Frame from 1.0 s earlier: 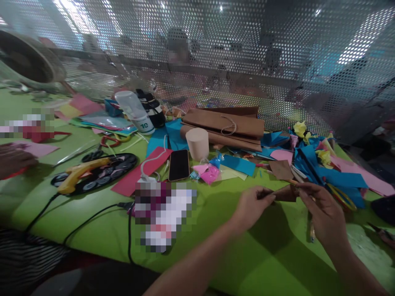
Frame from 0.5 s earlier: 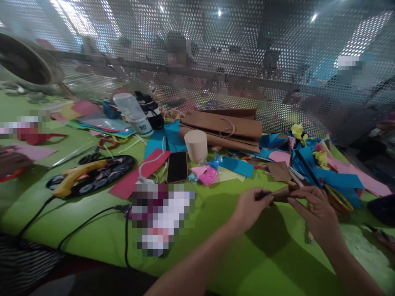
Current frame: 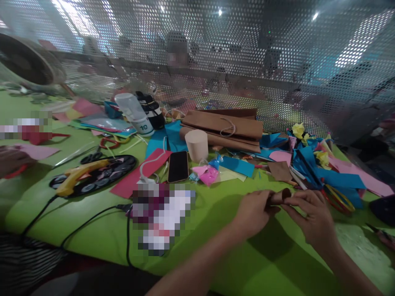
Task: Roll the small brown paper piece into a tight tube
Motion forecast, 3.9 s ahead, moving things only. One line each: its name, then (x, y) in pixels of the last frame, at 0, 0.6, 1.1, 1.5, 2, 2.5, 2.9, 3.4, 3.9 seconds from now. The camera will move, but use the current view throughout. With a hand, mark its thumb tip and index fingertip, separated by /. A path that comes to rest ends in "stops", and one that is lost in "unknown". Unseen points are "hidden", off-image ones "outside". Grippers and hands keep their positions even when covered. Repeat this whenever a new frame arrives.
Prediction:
small brown paper piece: (279, 197) (281, 201) (283, 203) (277, 197) (279, 195) (278, 194) (281, 198) (286, 195) (289, 194)
left hand: (278, 210)/(276, 202) (277, 214)/(274, 209) (278, 218)/(276, 213) (278, 210)/(273, 204) (282, 211)/(278, 203) (282, 210)/(280, 202) (279, 211)/(274, 207) (276, 201)/(272, 208) (274, 198)/(274, 205)
right hand: (285, 203)/(283, 202) (290, 199)/(289, 199) (293, 198)/(291, 200) (285, 204)/(283, 200) (296, 200)/(291, 197) (286, 203)/(284, 198) (283, 206)/(282, 203) (293, 198)/(294, 200) (293, 197)/(291, 195)

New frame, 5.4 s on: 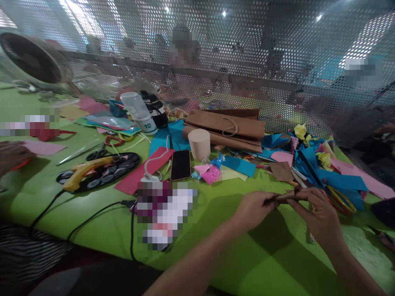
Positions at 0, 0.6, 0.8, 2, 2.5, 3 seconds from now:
small brown paper piece: (285, 197) (285, 197) (285, 198) (284, 197) (279, 197) (276, 200)
left hand: (278, 204)/(283, 205) (279, 202)/(280, 207) (277, 202)/(278, 209) (275, 204)/(284, 204) (277, 211)/(276, 203) (292, 221)/(284, 209)
right hand: (289, 200)/(289, 199) (293, 198)/(292, 199) (293, 199)/(292, 201) (288, 199)/(286, 199) (295, 198)/(291, 195) (287, 205)/(284, 190)

